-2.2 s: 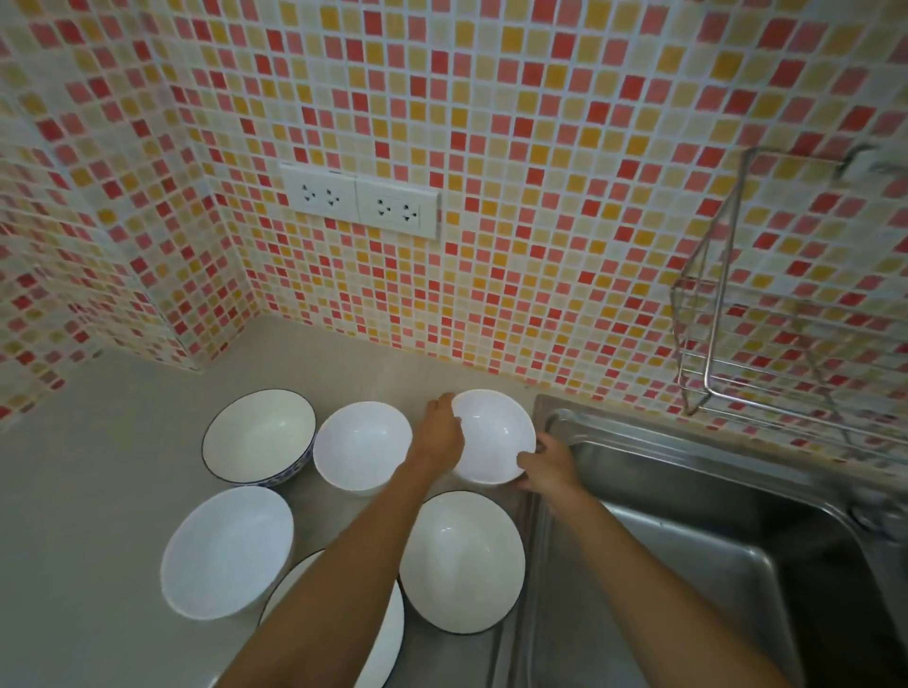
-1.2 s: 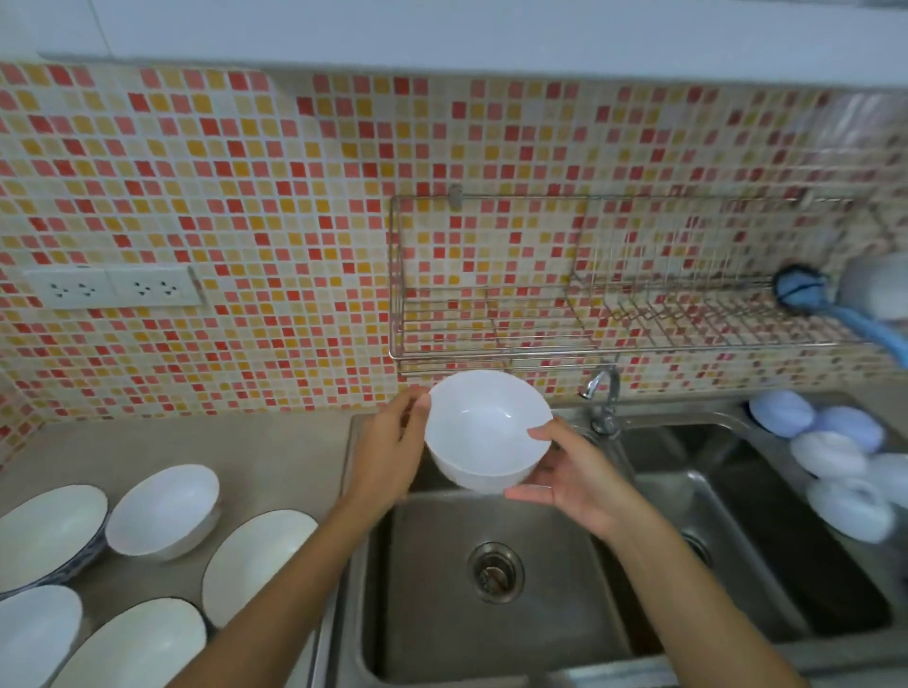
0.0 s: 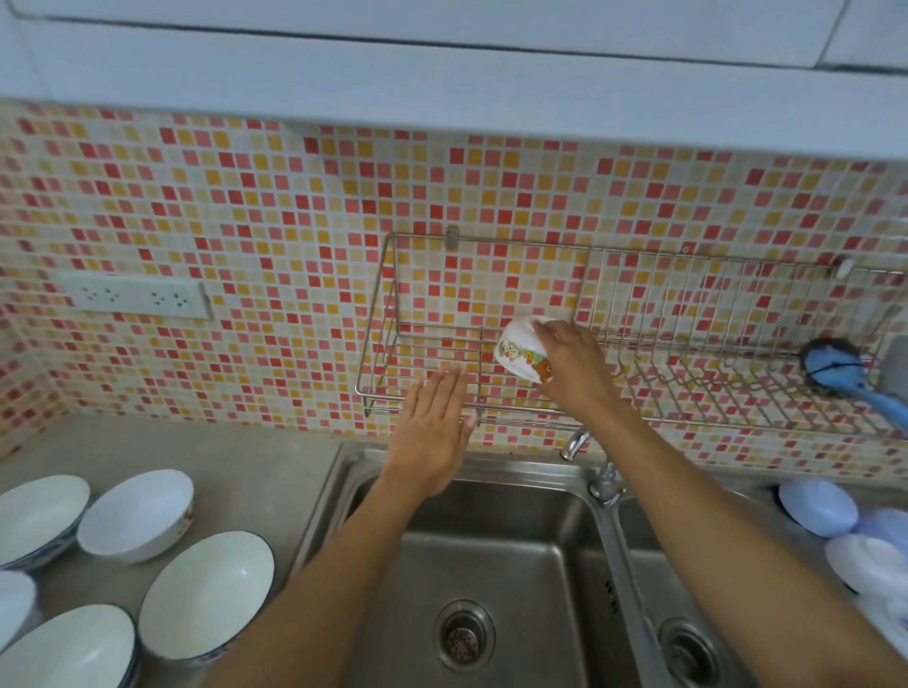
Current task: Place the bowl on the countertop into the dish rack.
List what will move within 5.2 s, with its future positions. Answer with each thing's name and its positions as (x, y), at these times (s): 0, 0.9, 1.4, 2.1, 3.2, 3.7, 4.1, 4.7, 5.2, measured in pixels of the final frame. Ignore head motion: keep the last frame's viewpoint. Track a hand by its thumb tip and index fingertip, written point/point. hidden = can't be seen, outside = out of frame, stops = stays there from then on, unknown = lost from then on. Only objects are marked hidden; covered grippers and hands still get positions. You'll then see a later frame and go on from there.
small white bowl with colorful print: (136, 516) (136, 516) (136, 516) (146, 509) (489, 451) (502, 361) (457, 319) (438, 353) (437, 351)
left hand: (475, 414)/(462, 367) (477, 416)/(461, 371) (270, 498)/(258, 458) (126, 531)/(90, 501) (402, 400)/(408, 369) (421, 410)/(415, 372) (421, 409)/(413, 368) (423, 409)/(413, 369) (440, 392)/(425, 350)
right hand: (542, 388)/(539, 324) (523, 384)/(550, 354) (331, 542)/(339, 515) (169, 517)/(201, 497) (516, 475)/(517, 446) (530, 372)/(541, 362) (446, 358)/(472, 292) (455, 385)/(440, 332) (489, 363)/(520, 324)

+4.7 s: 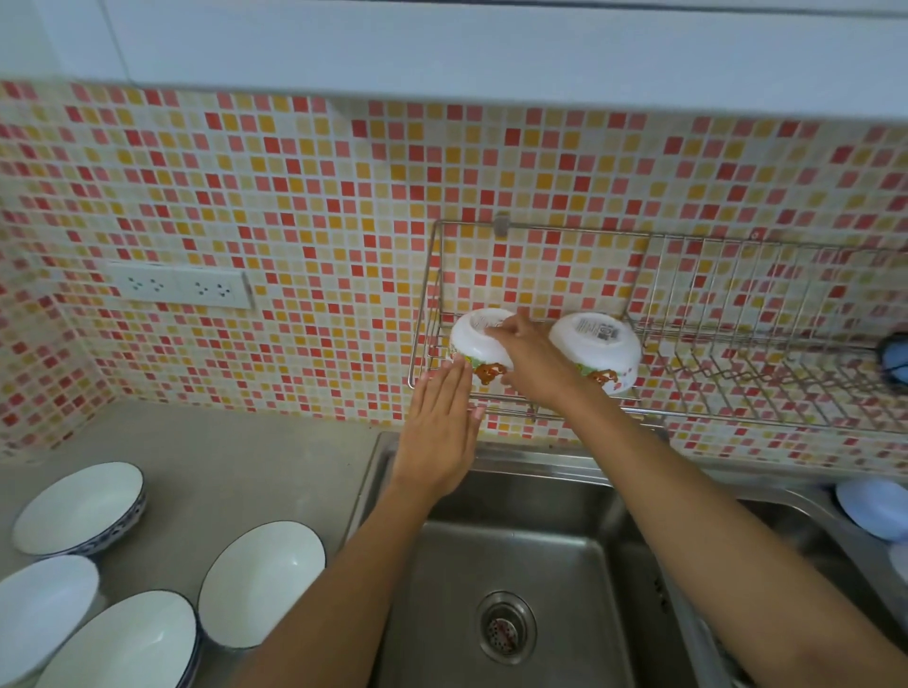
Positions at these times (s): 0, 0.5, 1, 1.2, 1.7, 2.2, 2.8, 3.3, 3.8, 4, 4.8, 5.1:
white bowl with bear print: (43, 614) (43, 614) (43, 614) (43, 614) (43, 614) (47, 621) (201, 485) (455, 465) (645, 365) (670, 332) (581, 346) (580, 346)
left hand: (479, 405)/(466, 363) (497, 387)/(480, 344) (498, 368)/(475, 332) (489, 405)/(473, 358) (69, 571)/(54, 533) outside (101, 494)/(122, 488) (379, 427)/(397, 416) (526, 407)/(518, 362) (526, 410)/(517, 364) (529, 403)/(515, 360) (530, 404)/(516, 362)
right hand: (506, 379)/(490, 324) (546, 357)/(576, 316) (568, 370)/(610, 333) (554, 414)/(587, 376) (210, 566)/(222, 530) (83, 605)/(103, 598) (199, 515)/(229, 478) (458, 506)/(466, 470) (672, 402)/(673, 388) (672, 359)/(703, 341) (596, 383)/(606, 316) (592, 369)/(606, 318)

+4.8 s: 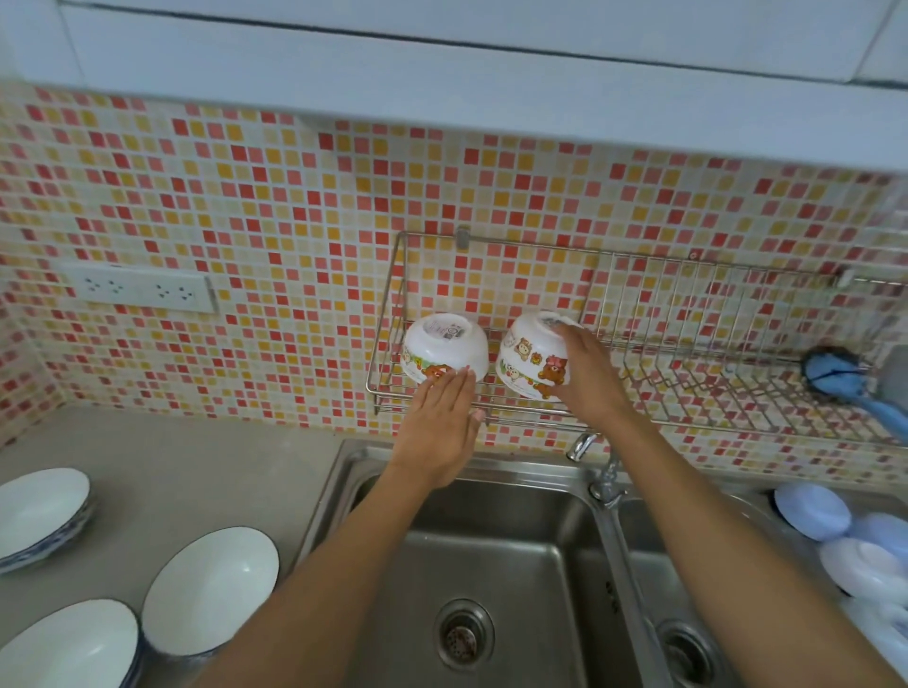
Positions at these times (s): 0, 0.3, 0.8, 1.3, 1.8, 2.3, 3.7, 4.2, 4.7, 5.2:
blue floral ceramic bowl: (211, 592) (211, 592) (211, 592) (211, 592) (223, 585) (254, 483) (441, 321) (432, 347) (441, 351) (441, 351)
left hand: (481, 406)/(471, 366) (482, 407)/(471, 368) (477, 429)/(462, 376) (216, 536)/(185, 501) (177, 570)/(196, 542) (217, 431)/(247, 419) (407, 408)/(407, 366) (407, 410)/(406, 367) (431, 398)/(414, 359) (442, 404)/(428, 355)
right hand: (548, 389)/(557, 326) (544, 375)/(558, 327) (535, 393)/(558, 362) (272, 574)/(325, 523) (268, 603)/(273, 571) (274, 502)/(284, 479) (438, 364)/(452, 290) (444, 394)/(431, 326) (486, 376)/(514, 339) (511, 392)/(544, 362)

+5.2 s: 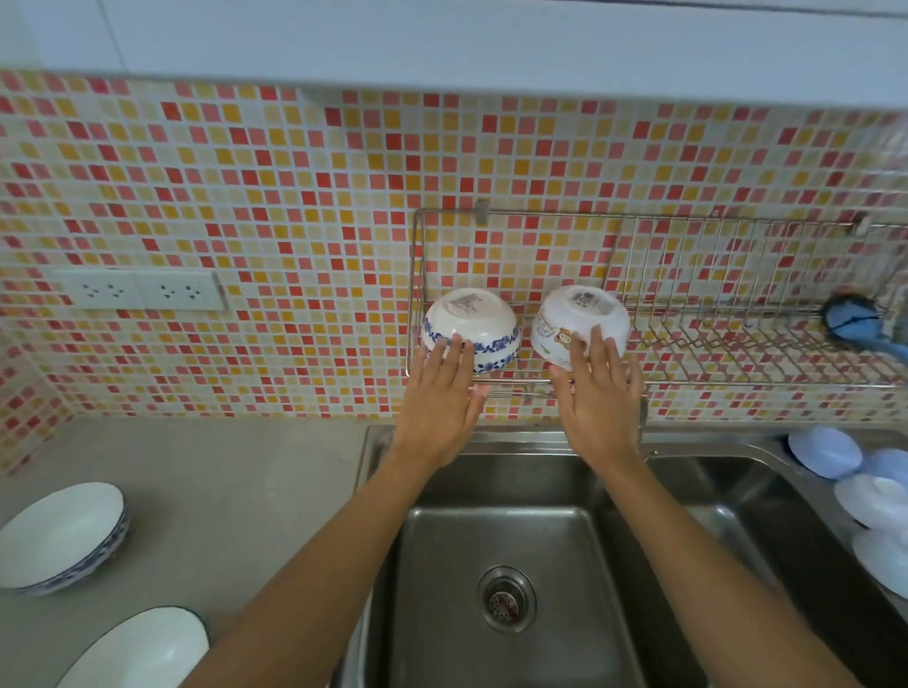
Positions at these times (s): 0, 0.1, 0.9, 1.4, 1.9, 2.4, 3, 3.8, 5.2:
ceramic bowl with blue patterned band: (138, 651) (138, 651) outside (273, 595) (572, 412) (673, 293) (602, 296) (572, 324) hidden
left hand: (490, 384)/(468, 336) (479, 424)/(456, 369) (77, 687)/outside (221, 568)/(227, 576) (482, 364)/(511, 363) (551, 373)/(532, 334) (552, 372)/(532, 332) (562, 374)/(537, 332) (12, 544)/outside
right hand: (555, 367)/(582, 333) (527, 405)/(557, 362) (175, 673)/(202, 632) (310, 617)/(308, 591) (606, 455)/(591, 423) (678, 332)/(701, 303) (606, 344)/(632, 267) (575, 356)/(581, 299) (150, 534)/(185, 508)

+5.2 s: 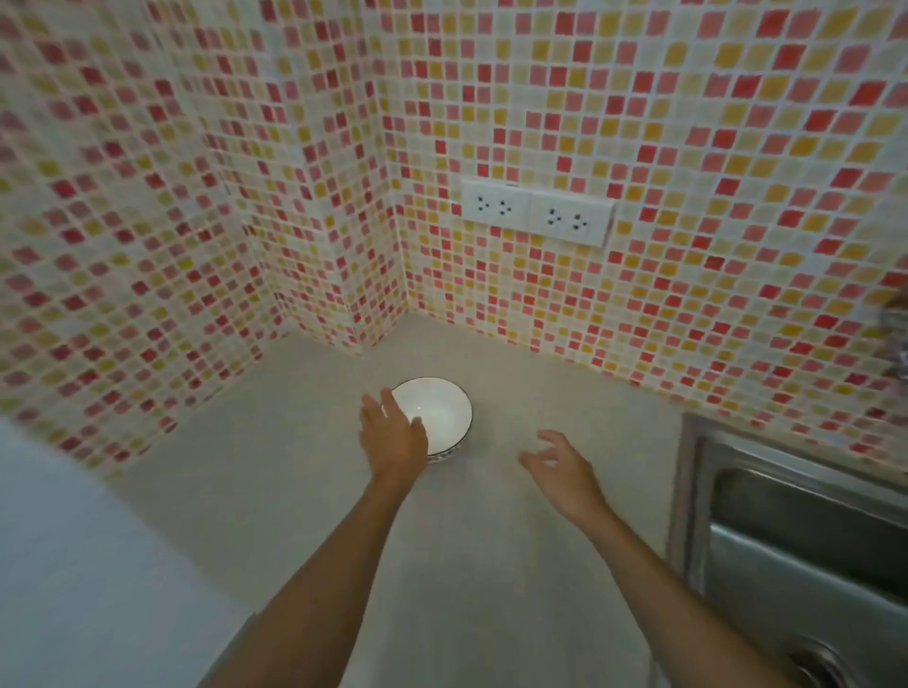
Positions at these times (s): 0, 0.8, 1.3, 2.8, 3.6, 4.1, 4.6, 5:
blue floral ceramic bowl: (433, 417) (509, 449) (873, 604) outside outside outside outside outside
left hand: (414, 418)/(381, 391) (462, 427)/(470, 419) (781, 531)/(783, 521) outside outside outside outside outside
right hand: (515, 456)/(533, 440) (539, 487)/(546, 459) outside outside outside outside outside outside

